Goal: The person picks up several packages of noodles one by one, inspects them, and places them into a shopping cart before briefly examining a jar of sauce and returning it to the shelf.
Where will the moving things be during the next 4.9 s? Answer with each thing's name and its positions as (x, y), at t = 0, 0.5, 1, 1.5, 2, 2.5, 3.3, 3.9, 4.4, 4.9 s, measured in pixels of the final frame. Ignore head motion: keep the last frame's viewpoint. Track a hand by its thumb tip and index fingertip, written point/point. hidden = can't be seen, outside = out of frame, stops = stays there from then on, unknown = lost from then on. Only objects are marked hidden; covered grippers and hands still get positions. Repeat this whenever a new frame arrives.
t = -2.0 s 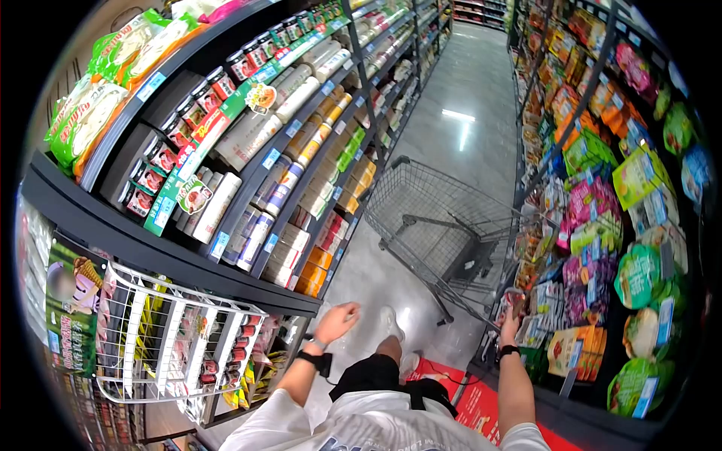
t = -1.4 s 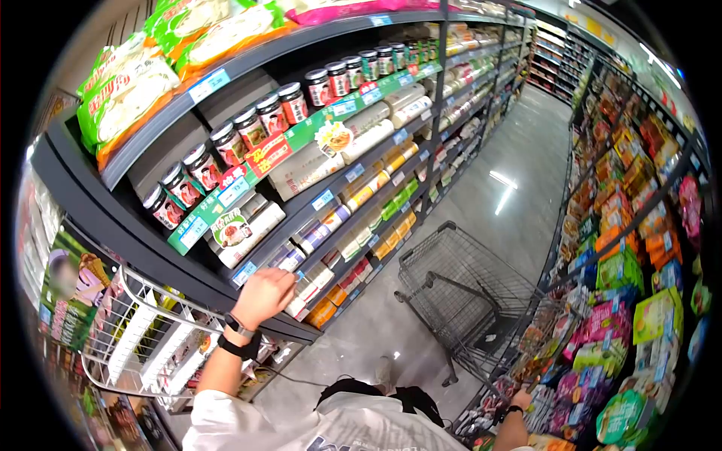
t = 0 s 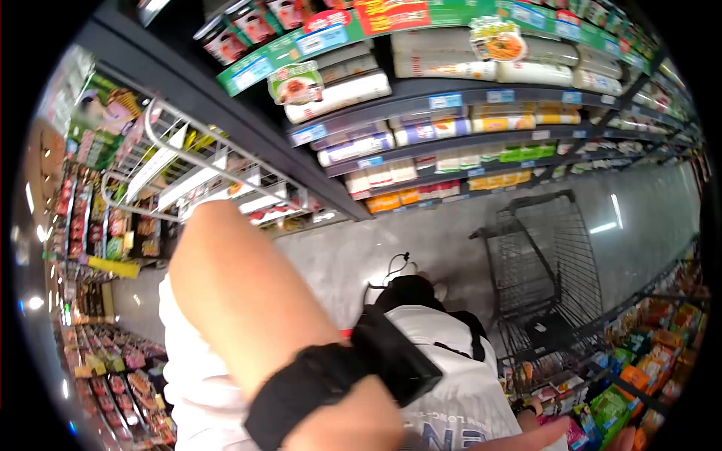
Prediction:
white noodle roll with orange lettering: (338, 98) (338, 98) (343, 91) (368, 109) (447, 164) (453, 158) (539, 190) (595, 217) (540, 296) (520, 304)
left hand: (561, 429)/(606, 432) (400, 181)/(411, 173) (332, 115)/(319, 85) (340, 124)/(341, 88) (417, 135)/(440, 103) (461, 102)/(474, 116) (550, 213)/(575, 163) (605, 226)/(606, 198) (559, 244)/(555, 231) (531, 254)/(536, 241)
right hand: (539, 404)/(541, 412) (530, 388)/(534, 394) (545, 384)/(548, 395) (591, 264)/(606, 260) (446, 177)/(440, 153) (455, 159)/(467, 144) (534, 181)/(556, 163) (580, 231)/(595, 220) (542, 288)/(541, 297) (522, 294)/(521, 308)

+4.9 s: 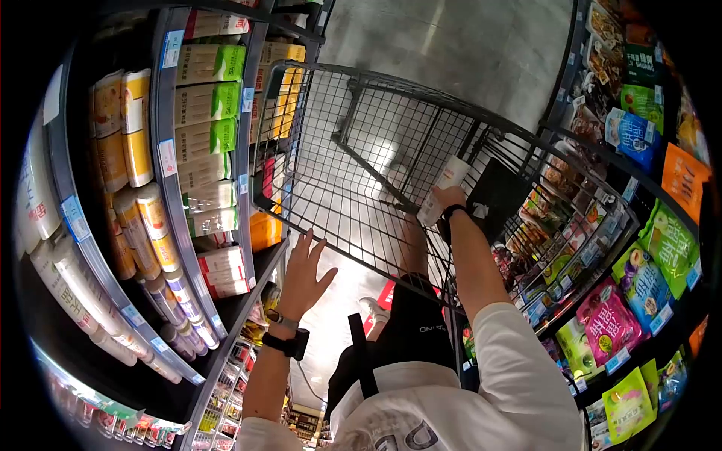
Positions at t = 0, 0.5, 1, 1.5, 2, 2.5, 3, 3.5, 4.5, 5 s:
white noodle roll with orange lettering: (443, 191) (445, 192) (454, 184) (446, 204) (427, 218) hidden hidden hidden (405, 182) (405, 182)
white noodle roll with orange lettering: (162, 368) (162, 368) (162, 368) (162, 368) (162, 368) (162, 367) (169, 370) (207, 406) (206, 402) (218, 436)
left hand: (333, 267)/(323, 237) (339, 271)/(335, 243) (343, 271)/(340, 248) (345, 275)/(336, 258) (298, 298)/(290, 279) (173, 375)/(157, 379) (181, 380)/(167, 384) (197, 410)/(187, 418) (171, 414)/(170, 403) (229, 450)/(203, 450)
right hand: (431, 184)/(452, 188) (437, 185)/(454, 191) (445, 179)/(457, 187) (437, 202)/(450, 208) (435, 194)/(439, 189) (262, 329)/(267, 309) (195, 370)/(198, 351) (213, 410)/(198, 391) (221, 398)/(210, 381) (217, 419)/(197, 408)

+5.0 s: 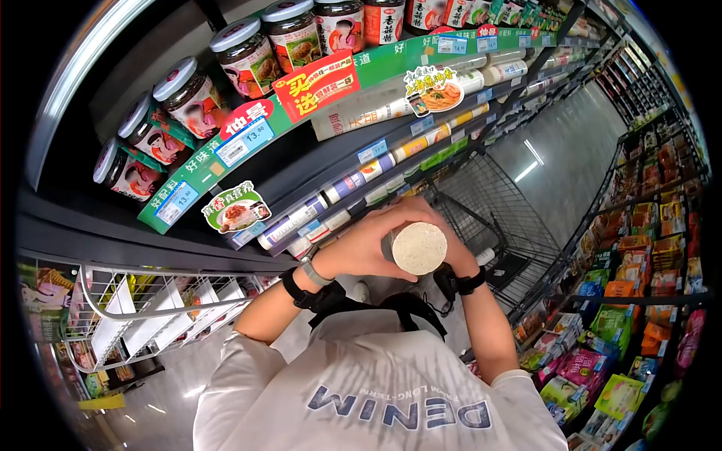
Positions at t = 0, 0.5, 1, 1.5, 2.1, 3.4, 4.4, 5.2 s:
white noodle roll with orange lettering: (415, 247) (451, 225) (501, 198) (504, 197) (482, 241) (472, 257) stops
white noodle roll with orange lettering: (249, 144) (249, 144) (249, 144) (249, 144) (249, 144) hidden (308, 196) (357, 230)
left hand: (415, 278)/(435, 217) (459, 248)/(471, 198) (514, 201)/(519, 183) (513, 182)/(510, 172) (461, 193)/(449, 197) (296, 145)/(284, 134) (285, 206)/(284, 177) (321, 157)/(355, 153)
right hand: (400, 241)/(396, 206) (433, 239)/(437, 201) (484, 230)/(478, 204) (497, 208)/(490, 198) (479, 234)/(480, 244) (487, 229)/(484, 231) (413, 186)/(397, 179) (378, 255)/(351, 253)

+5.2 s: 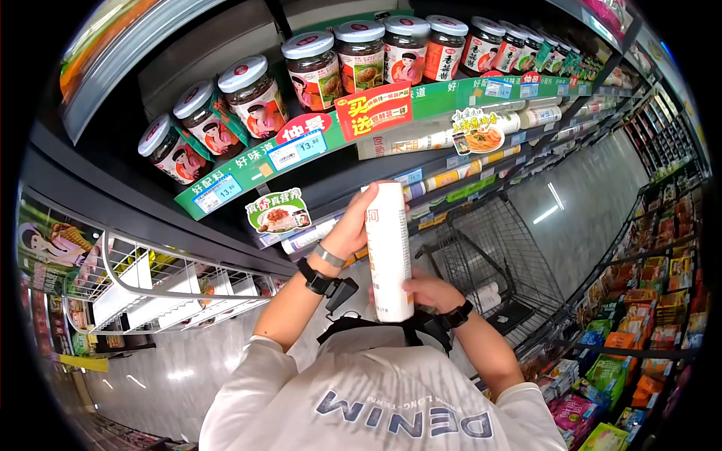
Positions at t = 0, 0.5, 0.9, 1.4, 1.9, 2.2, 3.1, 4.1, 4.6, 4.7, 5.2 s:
white noodle roll with orange lettering: (388, 251) (380, 254) (394, 275) (395, 292) (397, 281) (422, 263) (518, 254) (479, 280) stops
left hand: (365, 178)/(396, 179) (382, 210)/(383, 184) (409, 315)/(409, 241) (415, 324)/(412, 264) (417, 315)/(404, 278) (444, 297)/(438, 248) (510, 230)/(510, 209) (456, 279)/(450, 267) (432, 257)/(438, 252) (425, 235)/(432, 229) (378, 133)/(361, 119)
right hand: (403, 277)/(376, 272) (388, 268)/(377, 252) (388, 285)/(379, 235) (379, 275)/(391, 216) (384, 282)/(386, 237) (407, 276)/(407, 235) (508, 255)/(510, 250) (476, 273)/(479, 287) (488, 271)/(483, 279) (501, 266)/(494, 272) (524, 269)/(517, 271)

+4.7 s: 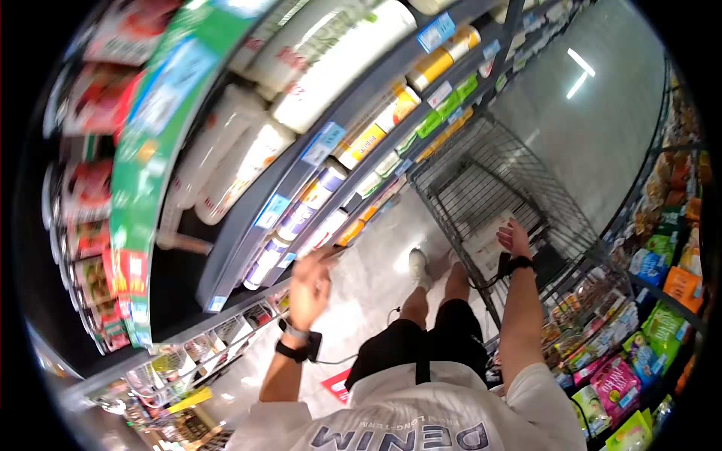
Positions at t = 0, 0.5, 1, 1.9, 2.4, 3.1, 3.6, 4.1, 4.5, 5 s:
white noodle roll with orange lettering: (244, 173) (236, 183) (208, 209) (308, 329) (299, 325) (293, 385) (329, 368) (440, 288) (497, 201) (484, 223)
left hand: (324, 271)/(332, 259) (197, 205)/(185, 190) (194, 258)/(169, 247) (242, 351)/(210, 304) (217, 332)/(236, 297) (279, 434)/(238, 413) (329, 420)/(300, 378) (456, 278)/(464, 249) (416, 222)/(414, 191) (391, 232)/(386, 215)
right hand: (509, 214)/(504, 220) (524, 245)/(515, 246) (508, 239)/(503, 237) (338, 371)/(326, 328) (316, 360)/(311, 325) (279, 355)/(251, 329) (321, 376)/(309, 329) (432, 311)/(439, 262) (500, 191)/(496, 193) (481, 207)/(486, 222)

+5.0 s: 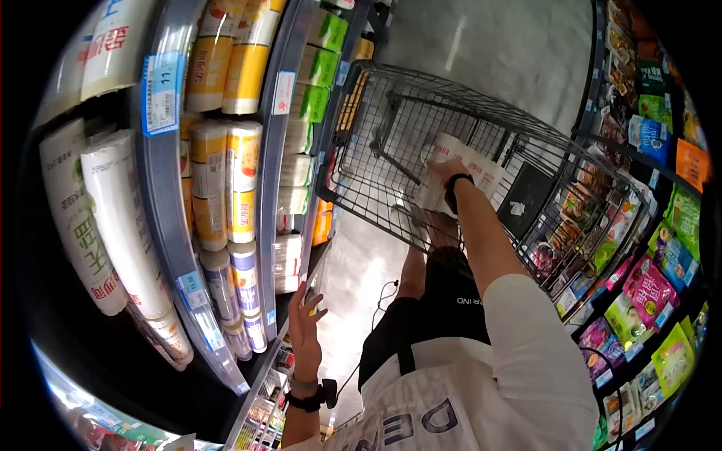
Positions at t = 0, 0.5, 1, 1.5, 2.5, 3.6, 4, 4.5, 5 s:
white noodle roll with orange lettering: (170, 336) (170, 336) (169, 306) (200, 397) (292, 397) outside outside outside (319, 450)
left hand: (311, 308)/(302, 282) (307, 329)/(297, 306) (197, 349)/(171, 343) (214, 418)/(190, 430) (216, 413)/(225, 400) outside outside stops
right hand: (426, 160)/(441, 170) (432, 181)/(438, 181) (472, 190)/(466, 192) (455, 260)/(451, 241) (299, 416)/(293, 392) (298, 443)/(260, 441) (303, 442)/(261, 431) (293, 447)/(265, 403) (287, 420)/(275, 395)

